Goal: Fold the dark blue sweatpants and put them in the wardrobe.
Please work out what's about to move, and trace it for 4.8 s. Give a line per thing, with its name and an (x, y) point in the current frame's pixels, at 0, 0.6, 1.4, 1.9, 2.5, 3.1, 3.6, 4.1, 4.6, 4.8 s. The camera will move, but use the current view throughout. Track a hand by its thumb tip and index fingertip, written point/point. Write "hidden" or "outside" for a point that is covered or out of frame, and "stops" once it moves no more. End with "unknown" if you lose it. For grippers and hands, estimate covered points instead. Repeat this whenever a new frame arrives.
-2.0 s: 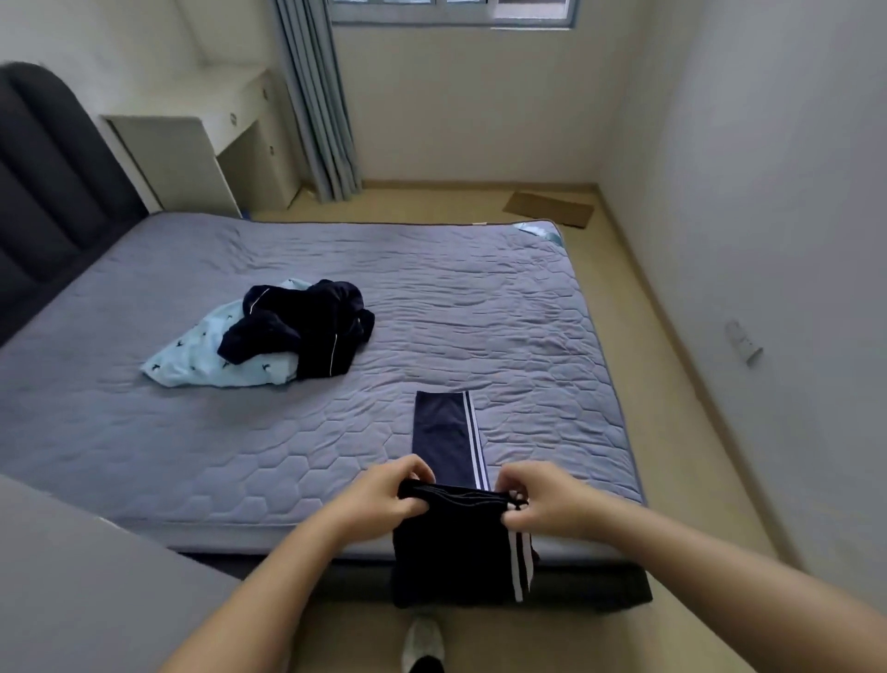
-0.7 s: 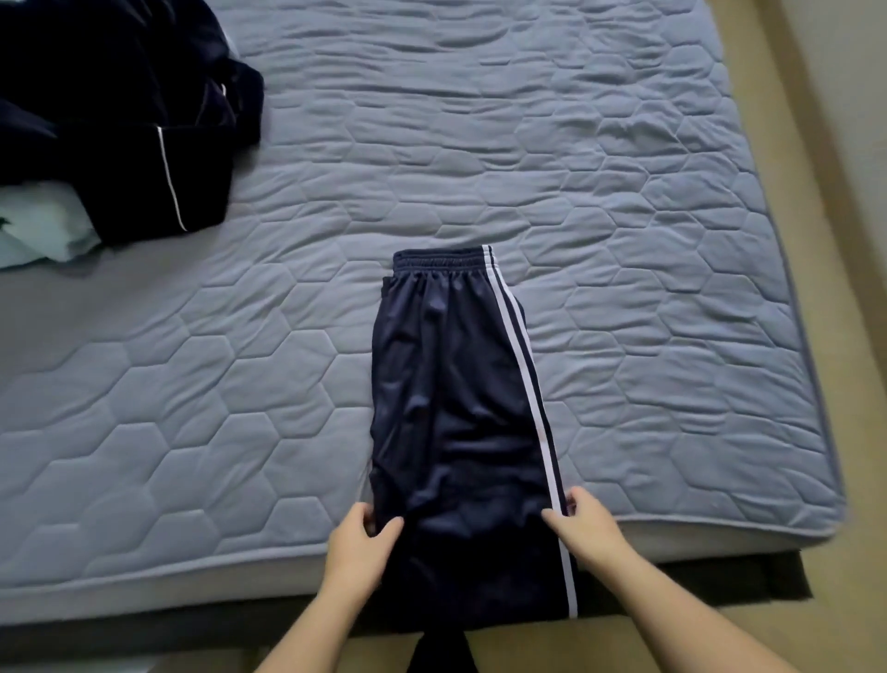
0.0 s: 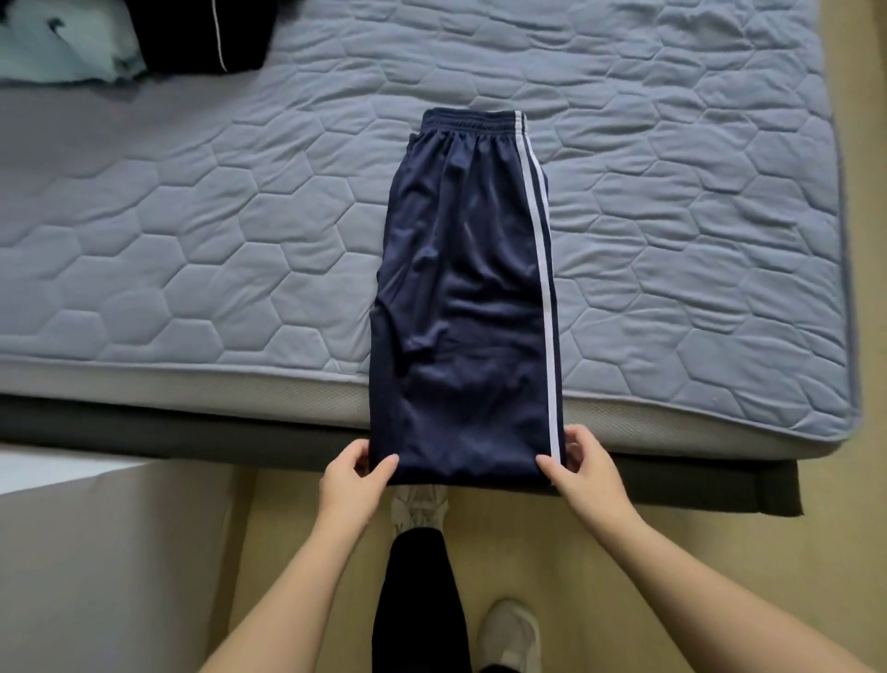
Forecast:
navy sweatpants with white stripes: (467, 303) (468, 309) (470, 349) (475, 421) (460, 288) (462, 301) (469, 336) (467, 386) (461, 347) (461, 328)
left hand: (395, 458)/(389, 461) (403, 464)/(400, 467) (392, 509)/(393, 499) (330, 538)/(336, 494) (402, 226)/(402, 215) (422, 257)/(416, 254) (406, 412)/(415, 376) (411, 399)/(406, 379) (391, 267)/(390, 273) (387, 247)/(385, 252)
right hand: (536, 459)/(545, 441) (537, 478)/(538, 489) (548, 525)/(553, 525) (632, 566)/(609, 562) (503, 260)/(525, 221) (528, 263)/(529, 258) (524, 412)/(515, 378) (532, 410)/(527, 384) (526, 278)/(523, 277) (538, 256)/(538, 269)

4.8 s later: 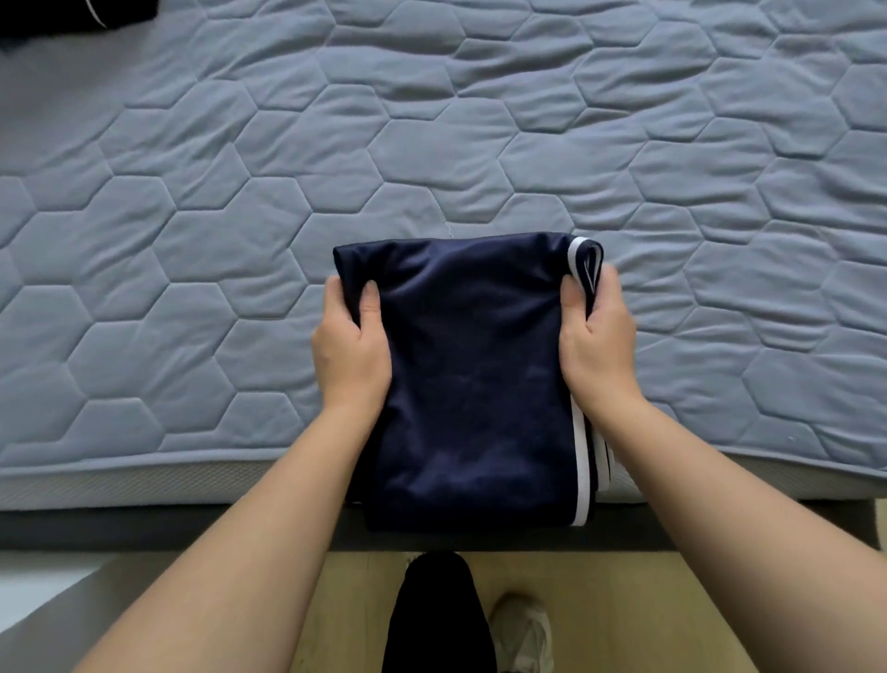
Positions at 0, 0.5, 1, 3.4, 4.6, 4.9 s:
navy sweatpants with white stripes: (471, 382) (473, 408) outside hidden hidden hidden
left hand: (362, 281)/(361, 281) (405, 383)/(406, 397) unknown
right hand: (568, 277)/(568, 292) (542, 386)/(527, 401) unknown

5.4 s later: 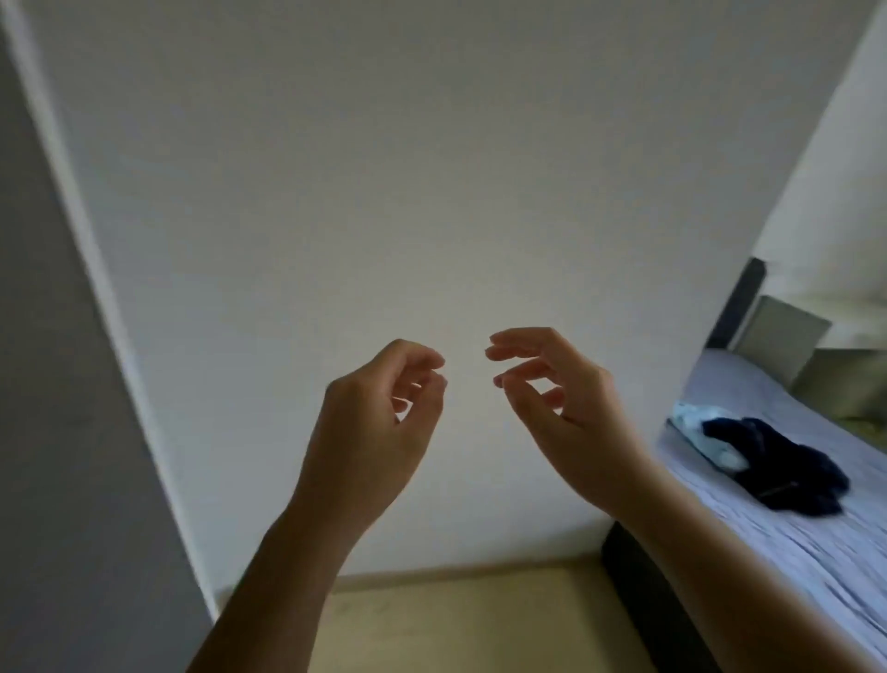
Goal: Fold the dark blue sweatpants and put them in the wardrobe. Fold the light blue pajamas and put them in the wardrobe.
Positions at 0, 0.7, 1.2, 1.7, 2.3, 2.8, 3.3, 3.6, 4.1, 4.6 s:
light blue patterned pajama top: (700, 430) (700, 430) (700, 430) (700, 430) (700, 430) (698, 417) (689, 447) (688, 467) (750, 553) (813, 552)
dark navy velvet garment with white piping: (783, 465) (783, 465) (783, 465) (783, 465) (783, 465) (783, 465) (765, 466) (796, 464) (773, 455) (777, 437)
left hand: (445, 378)/(451, 364) (786, 381)/(791, 380) (846, 406)/(853, 405) (761, 456)/(760, 453) (720, 470)/(724, 454) (720, 463)/(723, 465) (738, 503)/(743, 503) (779, 500)/(779, 499) (732, 441)/(730, 442) (852, 489)/(865, 491)
right hand: (510, 373)/(488, 338) (861, 411)/(850, 393) outside (811, 474)/(827, 455) (747, 520)/(767, 501) (741, 527)/(757, 513) (761, 499)/(762, 508) (789, 515)/(791, 522) outside/(881, 550) outside

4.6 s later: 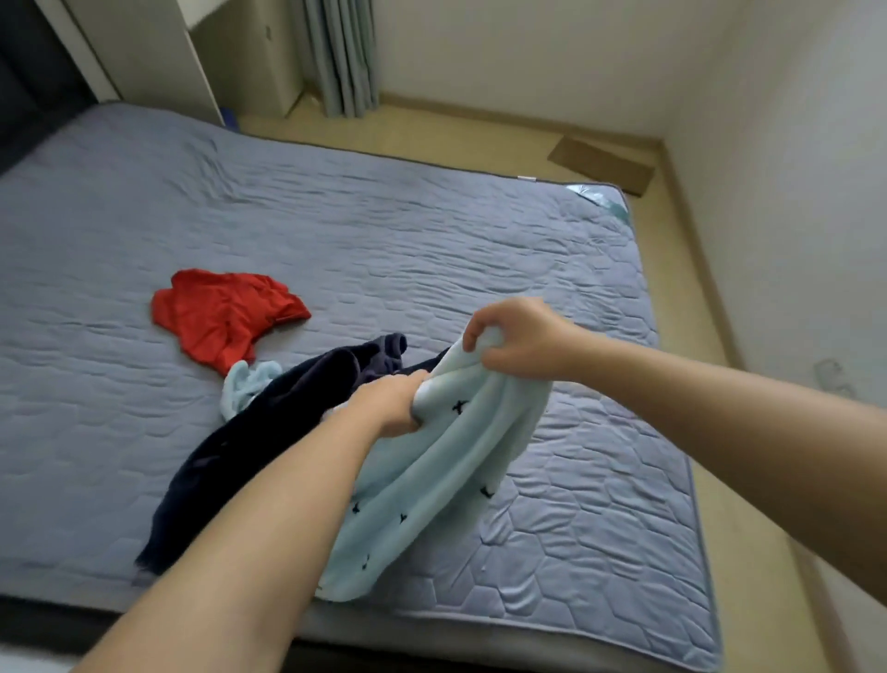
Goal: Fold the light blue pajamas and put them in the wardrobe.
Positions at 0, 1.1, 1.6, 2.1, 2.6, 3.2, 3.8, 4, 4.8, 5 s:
light blue patterned pajama top: (430, 465) (497, 493) (497, 560) (497, 560) (497, 560) (519, 541) (509, 569) (522, 571) (696, 300) (773, 236)
dark navy velvet garment with white piping: (263, 423) (263, 423) (263, 423) (301, 413) (124, 428) (197, 428) stops
left hand: (420, 417)/(428, 388) (511, 487)/(511, 485) (349, 432)/(335, 380) (283, 429)/(275, 422) (214, 438)/(159, 419) (482, 561)/(454, 505) (500, 512)/(498, 516) (508, 548)/(532, 530) outside unknown
right hand: (488, 353)/(462, 352) (595, 421)/(582, 418) (425, 432)/(424, 389) (360, 426)/(355, 408) (276, 428)/(274, 400) (585, 567)/(585, 554) (515, 507)/(515, 499) (514, 510)/(504, 514) unknown

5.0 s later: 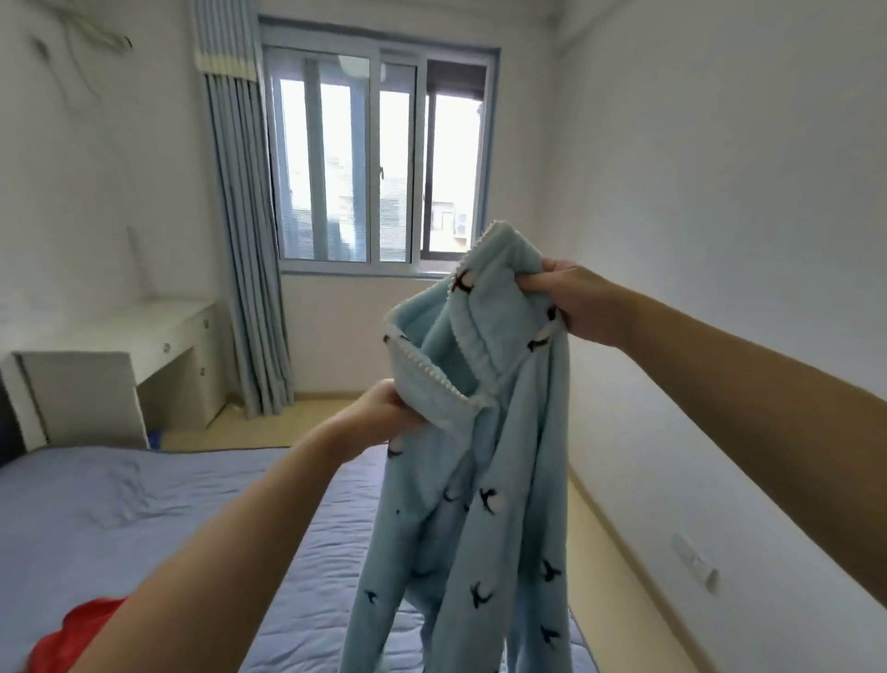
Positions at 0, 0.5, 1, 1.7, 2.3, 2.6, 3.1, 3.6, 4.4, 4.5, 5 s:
light blue patterned pajama top: (471, 486) (471, 418) (447, 459) (450, 495) outside outside outside outside outside outside outside
left hand: (437, 418)/(441, 399) (441, 272)/(399, 250) (370, 289)/(322, 309) (403, 378)/(385, 362) outside outside outside outside outside outside/(130, 672) outside
right hand: (508, 281)/(495, 281) (590, 188)/(573, 215) (594, 319)/(578, 322) (488, 369)/(493, 356) outside outside outside outside outside outside/(201, 659) outside

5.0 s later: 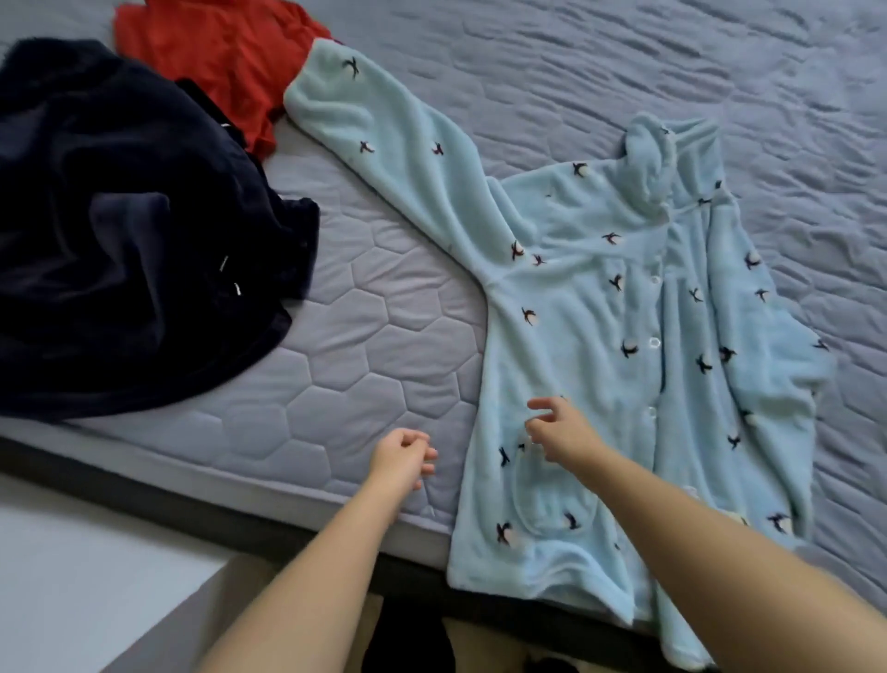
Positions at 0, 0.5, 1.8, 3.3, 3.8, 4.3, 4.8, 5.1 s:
light blue patterned pajama top: (644, 361) (651, 386) (640, 403) (645, 391) (715, 353) (734, 350) (771, 338) (761, 336)
left hand: (420, 439)/(428, 440) (474, 539)/(462, 528) (560, 590)/(556, 574) (734, 479)/(712, 439) (700, 426)/(671, 383) (851, 366)/(856, 384) outside (812, 365)/(785, 337)
right hand: (529, 424)/(526, 409) (630, 537)/(644, 522) (772, 650)/(786, 630) (827, 437)/(831, 410) outside (886, 371)/outside outside outside

